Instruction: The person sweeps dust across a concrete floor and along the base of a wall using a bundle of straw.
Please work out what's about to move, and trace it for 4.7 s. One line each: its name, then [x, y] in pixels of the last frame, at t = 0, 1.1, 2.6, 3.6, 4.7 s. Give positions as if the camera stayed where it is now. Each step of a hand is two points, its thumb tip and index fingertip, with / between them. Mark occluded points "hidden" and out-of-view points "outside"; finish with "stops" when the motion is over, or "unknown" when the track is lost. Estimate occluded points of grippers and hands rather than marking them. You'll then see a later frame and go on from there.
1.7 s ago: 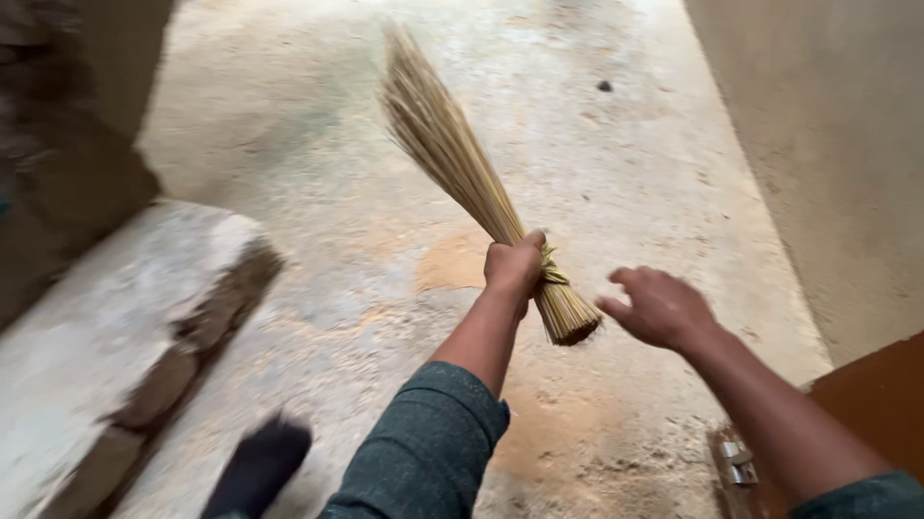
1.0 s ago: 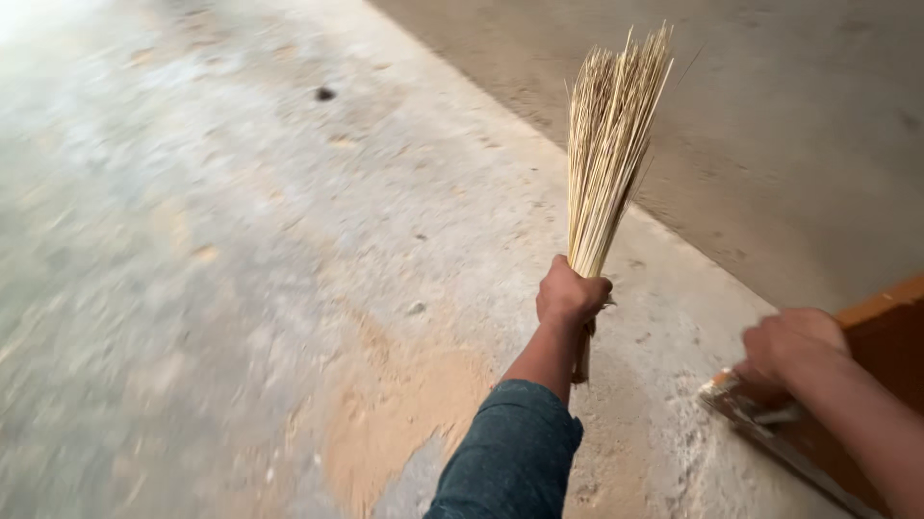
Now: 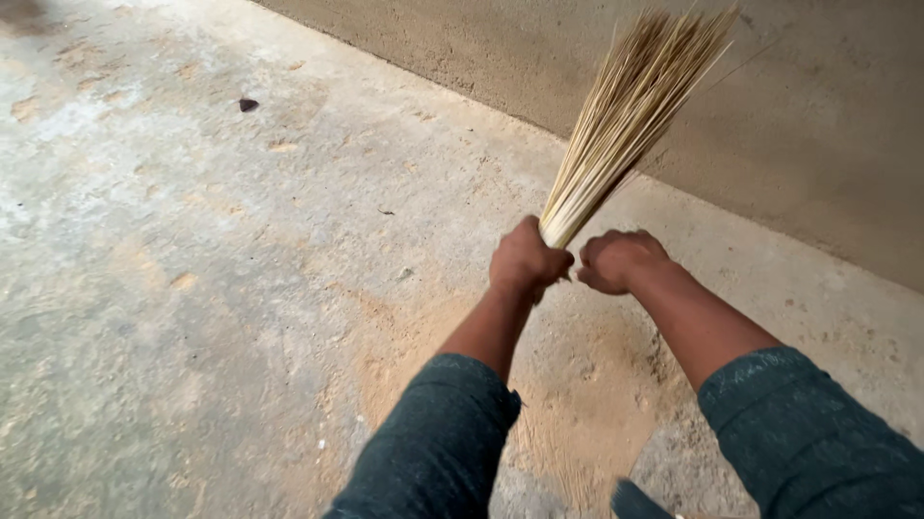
straw broom: [603, 161] [721, 139] [845, 232] outside outside
left hand: [564, 259]/[544, 242] [714, 222]/[674, 207] outside/[900, 303] outside outside
right hand: [582, 275]/[599, 270] [709, 247]/[712, 237] [900, 364]/[890, 340] outside outside

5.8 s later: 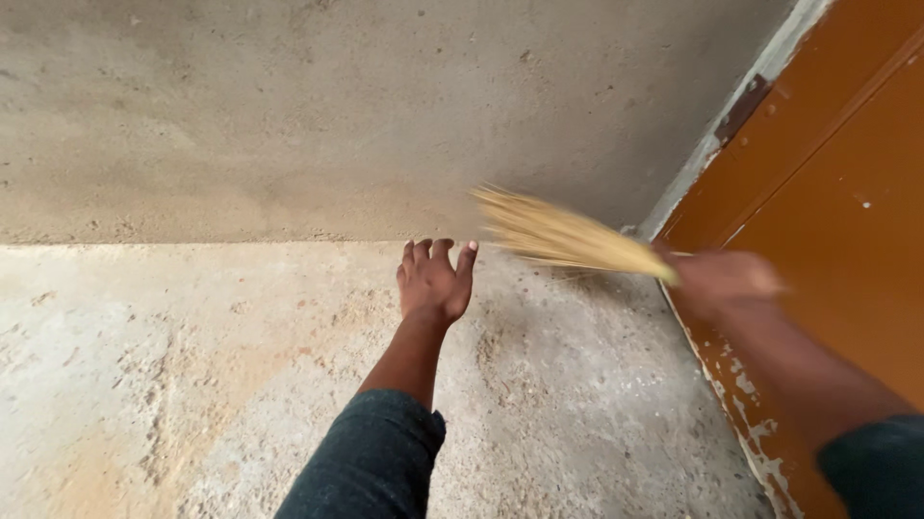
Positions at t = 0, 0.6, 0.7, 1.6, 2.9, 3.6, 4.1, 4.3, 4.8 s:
straw broom: [614, 251] [425, 322] [326, 332] [434, 289] [331, 328] [288, 456] [411, 417] [389, 441] [299, 386]
left hand: [472, 247]/[447, 243] [415, 267]/[391, 271] [408, 266]/[383, 270] [334, 311]/[293, 299] [344, 382]/[300, 373] [265, 483]/[251, 468] [376, 460]/[377, 444] [355, 480]/[344, 473] [290, 434]/[280, 389]
right hand: [675, 281]/[665, 255] [472, 333]/[436, 313] [472, 317]/[414, 302] [459, 332]/[461, 328] [509, 282]/[499, 303] [491, 256]/[496, 282] [384, 282]/[406, 295] [364, 310]/[397, 322] [382, 333]/[404, 327]

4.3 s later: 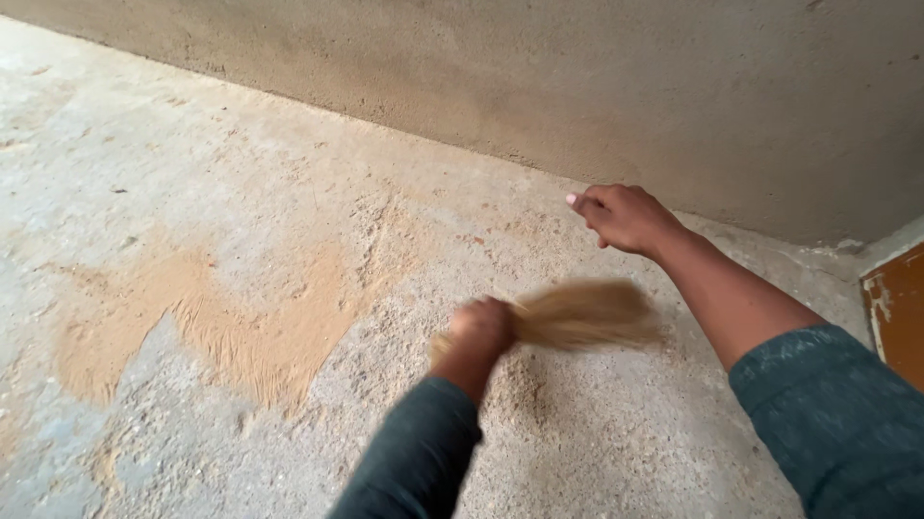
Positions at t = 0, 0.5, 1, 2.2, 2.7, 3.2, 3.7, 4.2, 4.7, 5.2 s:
straw broom: [541, 321] [490, 251] [386, 226] [541, 241] [396, 202] [472, 259] [429, 225] [338, 194] [289, 188] [409, 241]
left hand: [508, 338]/[497, 332] [478, 280]/[472, 251] [406, 246]/[402, 257] [521, 272]/[523, 266] [431, 219]/[412, 228] [440, 263]/[433, 274] [409, 239]/[403, 242] [341, 204]/[330, 213] [312, 224]/[288, 231] [401, 258]/[388, 274]
right hand: [572, 197]/[589, 222] [574, 226]/[587, 232] [578, 239]/[593, 227] [572, 227]/[581, 218] [597, 236]/[603, 232] [562, 216]/[570, 206] [524, 187]/[534, 175] [563, 178]/[573, 170] [568, 184]/[576, 170] [591, 213]/[599, 199]

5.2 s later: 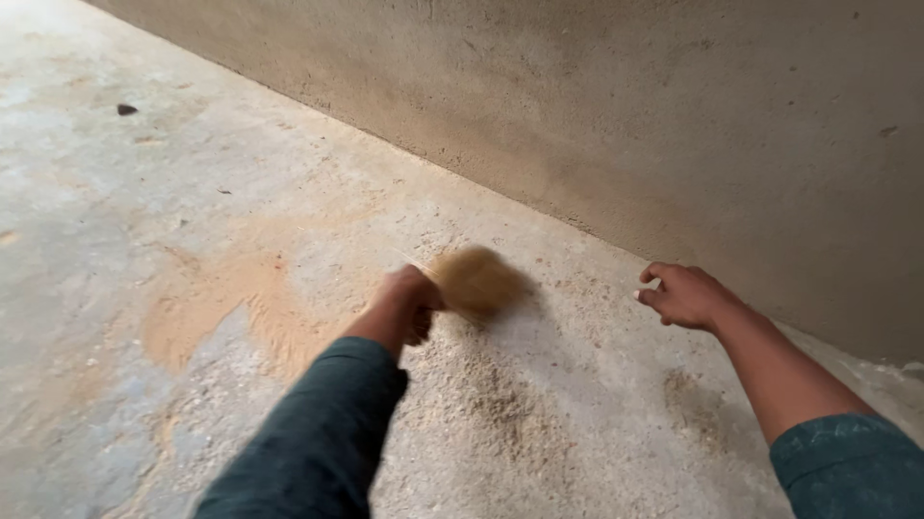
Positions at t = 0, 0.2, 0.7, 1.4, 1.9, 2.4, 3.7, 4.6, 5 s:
straw broom: [459, 288] [431, 244] [417, 246] [502, 277] [451, 214] [437, 239] [474, 287] [516, 215] [505, 264]
left hand: [449, 302]/[433, 315] [441, 279]/[426, 258] [439, 270]/[415, 271] [366, 221]/[392, 239] [381, 256]/[391, 263] [378, 341]/[380, 331] [390, 344]/[381, 349] [389, 354]/[378, 354] [390, 357]/[379, 357]
right hand: [639, 293]/[649, 280] [630, 303]/[639, 292] [575, 274]/[580, 286] [447, 277]/[454, 297] [443, 227]/[439, 238] [454, 285]/[450, 279] [527, 272]/[523, 258] [559, 212]/[549, 202] [548, 241]/[534, 229]

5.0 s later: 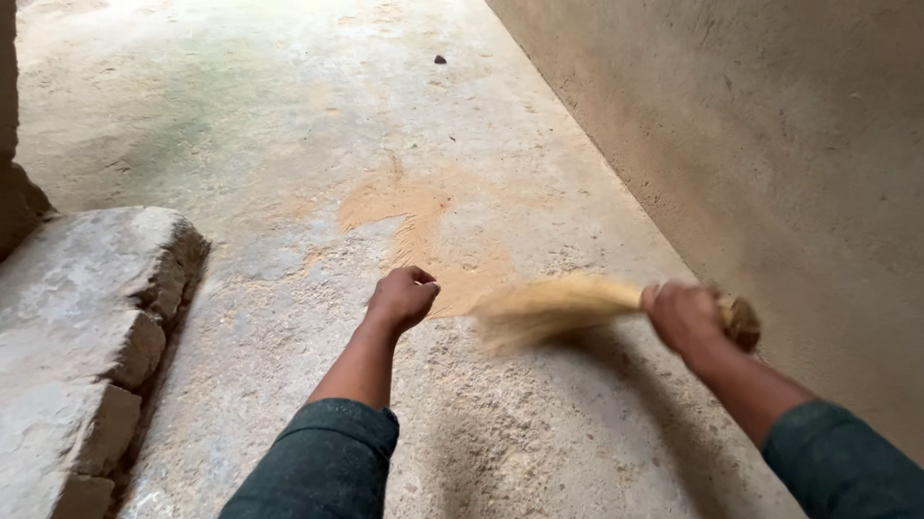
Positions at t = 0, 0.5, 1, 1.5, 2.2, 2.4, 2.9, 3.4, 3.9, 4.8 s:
straw broom: [606, 303] [599, 334] [555, 347] [491, 328] [497, 338] [549, 236] [550, 248] [527, 257] [544, 268] [488, 351]
left hand: [434, 288]/[431, 285] [428, 290]/[425, 287] [427, 288]/[425, 285] [399, 287]/[399, 284] [387, 279]/[393, 276] [388, 281]/[394, 277] [388, 277]/[395, 272] [398, 279]/[405, 274] [404, 279]/[412, 274] [417, 271]/[426, 265]
right hand: [669, 311]/[664, 291] [665, 334]/[654, 326] [616, 325]/[576, 320] [574, 327]/[523, 326] [578, 319]/[529, 331] [607, 269]/[585, 253] [592, 278]/[585, 259] [589, 280]/[565, 270] [606, 287]/[579, 274] [560, 349]/[522, 349]

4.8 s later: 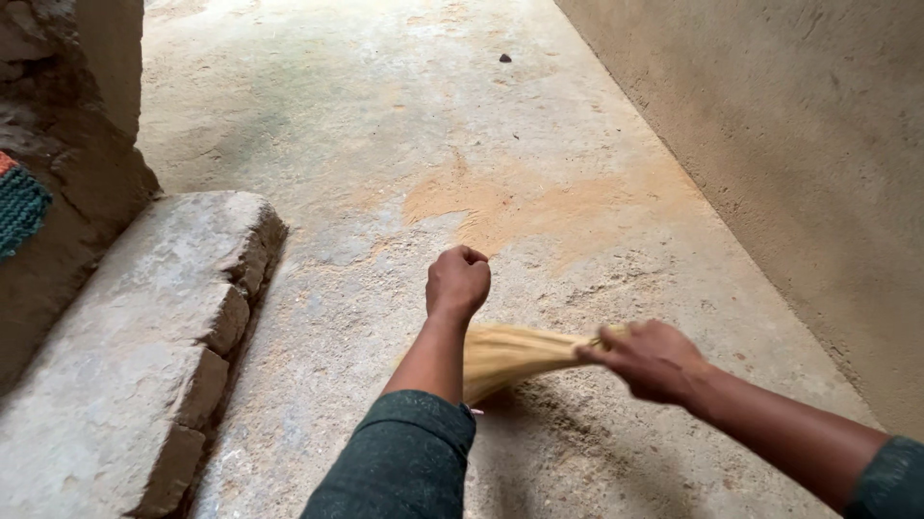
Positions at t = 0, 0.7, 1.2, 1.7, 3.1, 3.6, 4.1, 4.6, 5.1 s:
straw broom: [541, 353] [580, 312] [576, 312] [563, 356] [691, 301] [665, 309] [635, 315] [622, 324] [539, 332]
left hand: [476, 268]/[484, 263] [465, 268]/[473, 263] [470, 269]/[476, 265] [477, 268]/[484, 264] [478, 271]/[487, 265] [482, 277]/[490, 267] [484, 276]/[491, 271] [483, 271]/[488, 270] [436, 261]/[446, 255]
right hand: [618, 358]/[577, 354] [657, 324]/[631, 309] [643, 321]/[616, 305] [618, 365]/[602, 348] [717, 348]/[715, 339] [664, 354]/[662, 343] [653, 357]/[660, 345] [673, 359]/[683, 357] [589, 351]/[579, 328]

